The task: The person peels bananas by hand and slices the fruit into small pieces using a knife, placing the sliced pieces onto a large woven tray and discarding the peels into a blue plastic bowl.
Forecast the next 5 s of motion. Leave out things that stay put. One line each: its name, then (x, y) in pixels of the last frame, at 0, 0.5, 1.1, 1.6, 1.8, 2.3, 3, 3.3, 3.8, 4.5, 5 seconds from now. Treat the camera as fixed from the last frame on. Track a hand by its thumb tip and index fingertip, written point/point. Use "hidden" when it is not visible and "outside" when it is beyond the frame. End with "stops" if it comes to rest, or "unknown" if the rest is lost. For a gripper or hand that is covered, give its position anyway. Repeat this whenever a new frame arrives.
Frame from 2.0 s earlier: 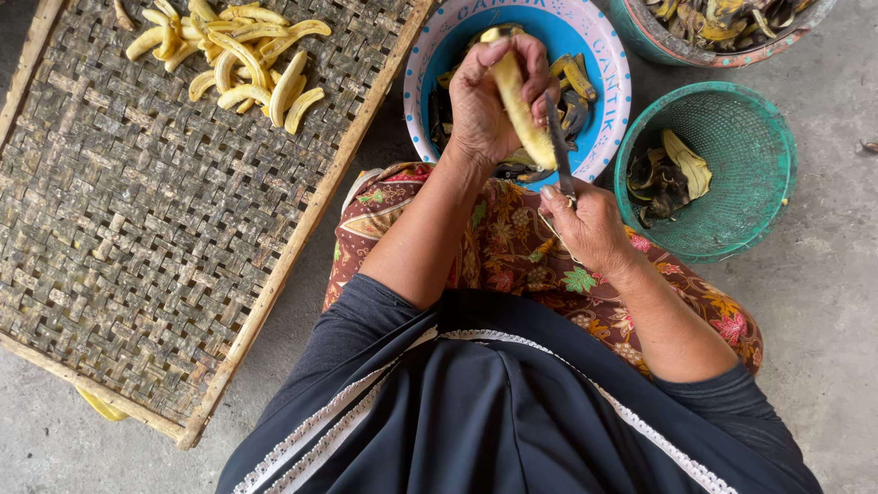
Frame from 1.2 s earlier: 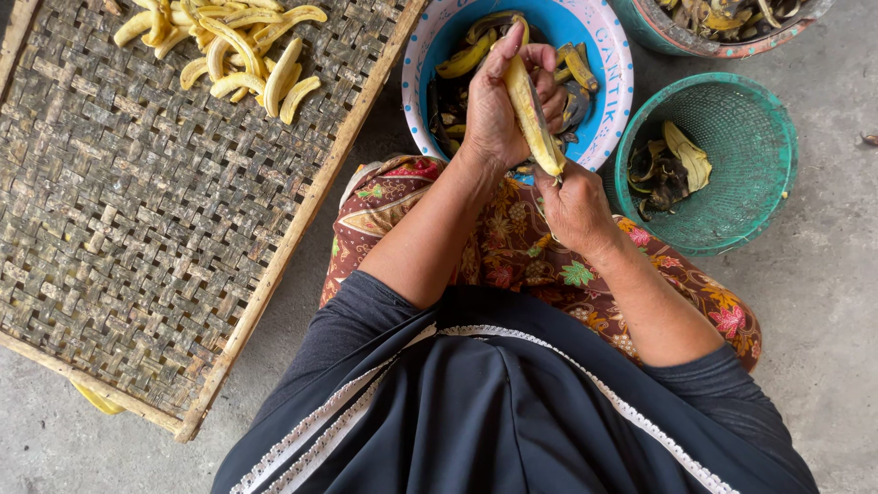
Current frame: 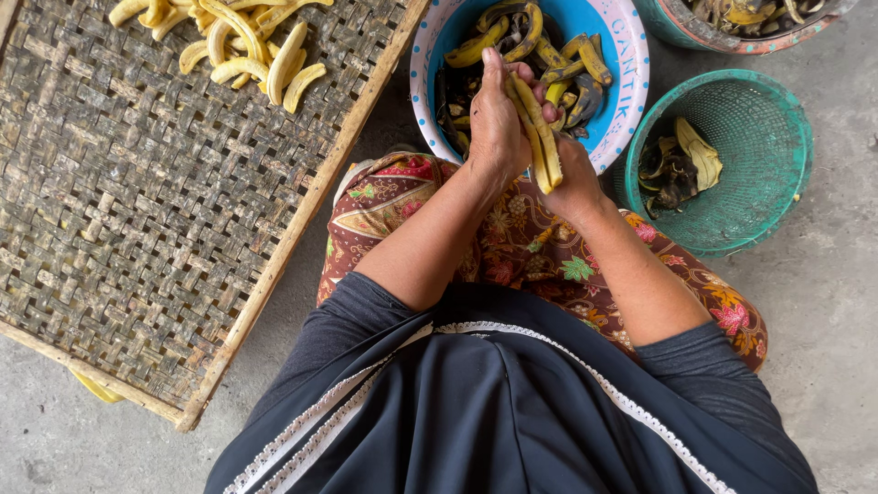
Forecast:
black-handled knife: (528, 123) (509, 126) (552, 96) (595, 67) (623, 106) (600, 77) (657, 104) (754, 113) (759, 121) (681, 106) (673, 111)
peeled banana: (535, 132) (494, 149) (404, 106) (311, 63) stops
yellow banana: hidden hidden hidden (521, 75) (528, 88) (587, 104) (608, 101) (561, 51) (600, 88) (611, 105) (608, 104)
left hand: (482, 52)/(526, 80) (497, 114)/(481, 97) (334, 33)/(280, 9) (523, 88)/(507, 101) (560, 82)/(543, 70) (578, 122)/(572, 102) (623, 125)/(617, 92) (561, 37)/outside (596, 62)/(589, 7) (616, 83)/(620, 34) (642, 123)/(619, 82)
right hand: (528, 159)/(527, 144) (544, 132)/(548, 125) (494, 160)/(508, 139) (556, 96)/(573, 89) (612, 114)/(594, 114) (612, 126)/(620, 83) (679, 109)/(640, 117) (774, 130)/(731, 129) (719, 131)/(701, 131) (633, 131)/(623, 133) (632, 127)/(635, 132)

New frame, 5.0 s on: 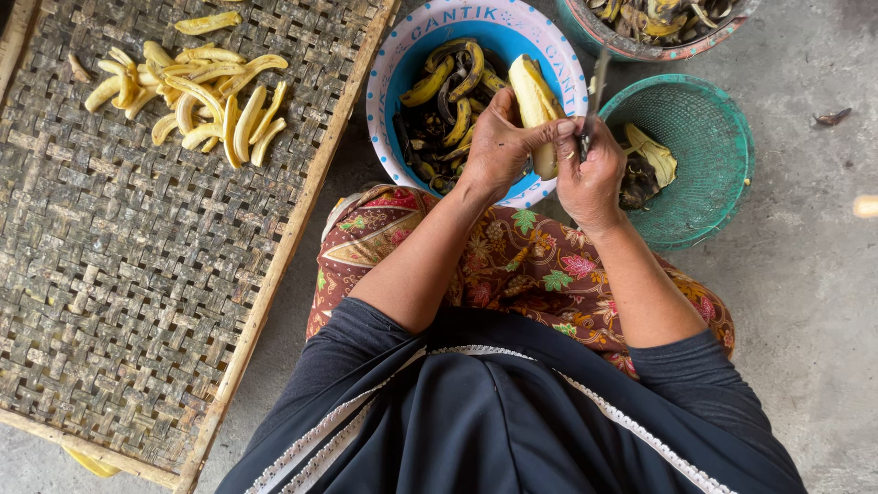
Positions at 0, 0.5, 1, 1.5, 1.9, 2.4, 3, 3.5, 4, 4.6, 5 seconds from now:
black-handled knife: (591, 110) (639, 96) (810, 108) (521, 150) (739, 124) (548, 159) (653, 156) (525, 159) (515, 139) (509, 138) (507, 139)
yellow banana: (536, 113) (537, 109) (522, 132) (523, 132) (524, 146) (517, 134) (513, 126) (493, 106) (502, 117) (500, 129) (509, 142)
wide yellow banana peel: hidden (565, 110) (738, 80) (642, 178) stops
left hand: (568, 124)/(545, 93) (555, 137)/(549, 78) (517, 83)/(549, 88) (507, 74)/(550, 99) (490, 74)/(561, 102) (484, 69)/(550, 93) (502, 77)/(538, 82) (493, 66)/(498, 58) (500, 79)/(506, 80) (463, 70)/(486, 71) (468, 81)/(492, 88)
right hand: (559, 128)/(564, 133) (587, 118)/(585, 122) (760, 103)/(771, 99) (522, 160)/(540, 158) (645, 109)/(661, 117) (528, 159)/(540, 158) (607, 175)/(625, 174) (519, 191)/(522, 183) (515, 174)/(517, 156) (511, 166)/(511, 142) (503, 151)/(499, 110)

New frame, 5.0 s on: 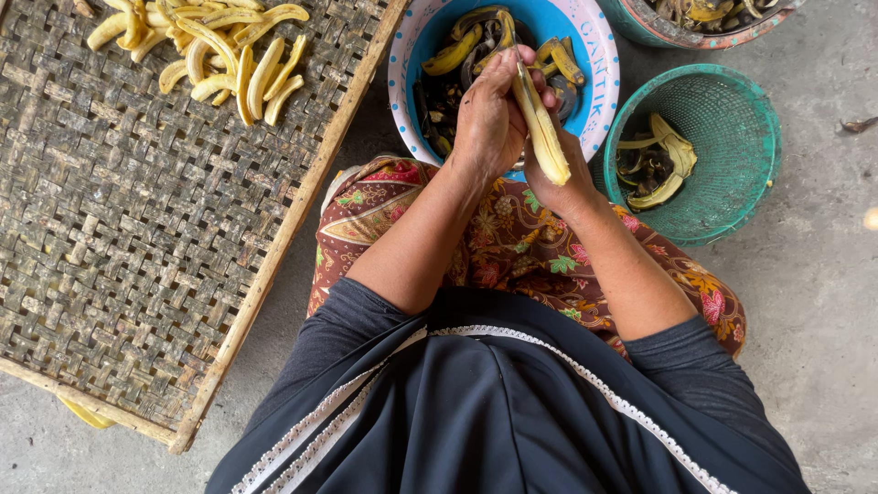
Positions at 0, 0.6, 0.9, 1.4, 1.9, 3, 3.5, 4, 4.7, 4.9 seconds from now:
black-handled knife: (536, 117) (514, 105) (531, 101) (566, 93) (609, 83) (661, 86) (647, 93) (765, 105) (650, 101) (625, 132)
yellow banana: (540, 121) (499, 135) (284, 81) (277, 93) stops
curved yellow banana: hidden hidden hidden hidden (556, 109) (602, 113) (576, 93) (537, 39) (593, 91) (580, 95)
left hand: (503, 49)/(528, 58) (508, 108)/(508, 103) (325, 80)/(287, 70) (413, 78)/(400, 61) (526, 112)/(539, 86) (596, 133)/(601, 90) (602, 110)/(587, 70) (536, 33)/(526, 9) (586, 81)/(599, 71) (605, 117)/(594, 85)
right hand: (530, 130)/(532, 84) (546, 124)/(546, 110) (538, 137)/(542, 142) (508, 180)/(513, 167) (577, 85)/(569, 101) (673, 93)/(634, 101) (661, 99)/(629, 117) (753, 112)/(742, 147) (624, 112)/(620, 118) (615, 119)/(615, 127)

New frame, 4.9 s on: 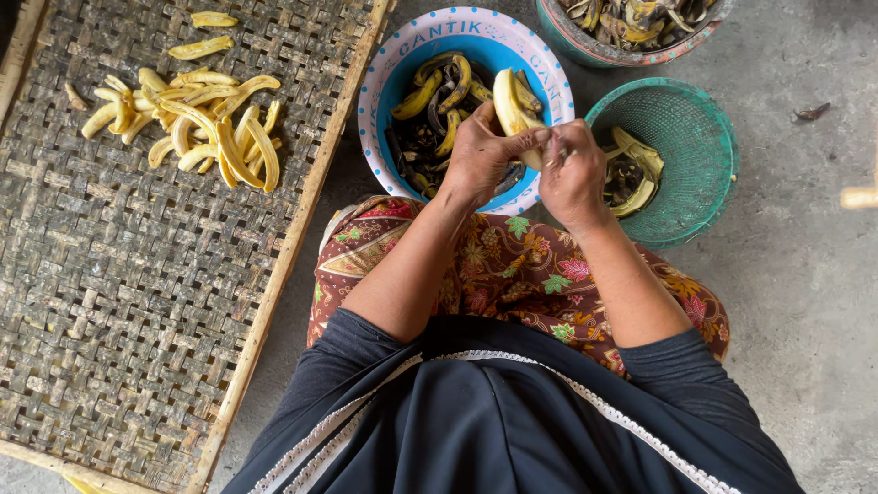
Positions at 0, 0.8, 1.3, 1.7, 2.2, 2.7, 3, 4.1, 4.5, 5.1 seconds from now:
black-handled knife: (562, 144) (606, 104) (756, 107) (636, 120) (642, 134) (578, 135) (608, 146) (510, 149) (502, 144) (496, 135)
curved yellow banana: (516, 118) (512, 120) (522, 126) (534, 120) (515, 107) (519, 108) (490, 105) (489, 118) (486, 131) (496, 143)
yellow banana peel: hidden (524, 93) (644, 114) (640, 130) (634, 150) (629, 169) stops
left hand: (541, 134)/(528, 108) (522, 126)/(528, 92) (532, 152)/(537, 119) (544, 162)/(544, 111) (499, 110)/(520, 87) (479, 80)/(530, 81) (484, 82)/(505, 76) (487, 94)/(497, 96) (445, 77)/(472, 81) (458, 88)/(484, 97)
right hand: (550, 134)/(553, 141) (553, 139)/(544, 136) (700, 103)/(709, 100) (589, 129)/(596, 134) (572, 169)/(578, 179) (531, 170)/(541, 176) (559, 203)/(578, 201) (503, 168)/(507, 148) (499, 171)/(504, 167) (498, 157)/(495, 127)

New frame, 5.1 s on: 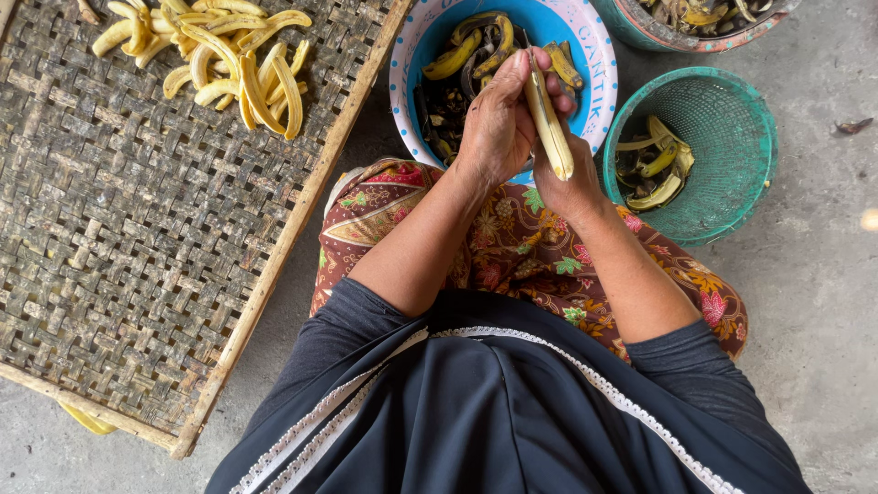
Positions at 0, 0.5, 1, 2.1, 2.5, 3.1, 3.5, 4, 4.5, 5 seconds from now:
black-handled knife: (543, 110) (533, 118) (511, 106) (546, 83) (561, 73) (610, 70) (636, 65) (636, 71) (675, 65) (679, 92)
curved yellow banana: (547, 121) (533, 119) (503, 132) (241, 72) stops
small dark-skinned banana: hidden hidden hidden hidden (523, 79) (573, 71) (579, 72) (589, 87) (583, 87) (553, 68)
left hand: (517, 51)/(544, 66) (497, 60)/(530, 68) (491, 82)/(510, 100) (406, 82)/(404, 66) (516, 114)/(510, 79) (554, 89)/(566, 47) (567, 103)/(598, 56) (595, 103)/(597, 65) (593, 109)/(592, 70) (536, 56)/(560, 43)
right hand: (540, 134)/(543, 100) (519, 130)/(526, 90) (531, 136)/(541, 116) (481, 163)/(482, 152) (532, 96)/(529, 97) (607, 96)/(627, 50) (638, 83)/(632, 70) (662, 67)/(607, 85) (613, 92)/(613, 66) (624, 121)/(618, 109)

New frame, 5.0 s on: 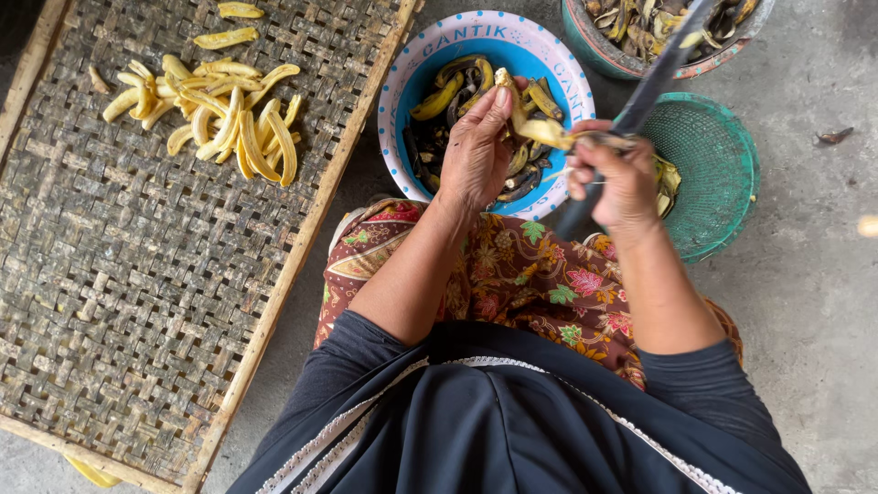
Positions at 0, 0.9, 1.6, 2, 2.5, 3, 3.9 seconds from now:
black-handled knife: (631, 117) (602, 121) (607, 125) (615, 120) (685, 123) (563, 148) (537, 121)
small dark-skinned banana: (513, 104) (551, 136) (547, 130) (534, 127) (543, 133) (535, 125) (536, 140)
dark banana peel: hidden hidden hidden (559, 123) (611, 109) (642, 182) (642, 182)
left hand: (496, 95)/(518, 82) (546, 127)/(554, 109) (561, 144)/(553, 107) (544, 133)/(538, 97) (532, 115)/(548, 86) (523, 111)/(534, 76) (525, 121)/(543, 103)
right hand: (584, 146)/(578, 136) (566, 149)/(569, 144) (574, 140)/(579, 145) (573, 143)/(579, 138) (626, 130)/(631, 114) (561, 183)/(562, 196) (526, 154)/(525, 175)

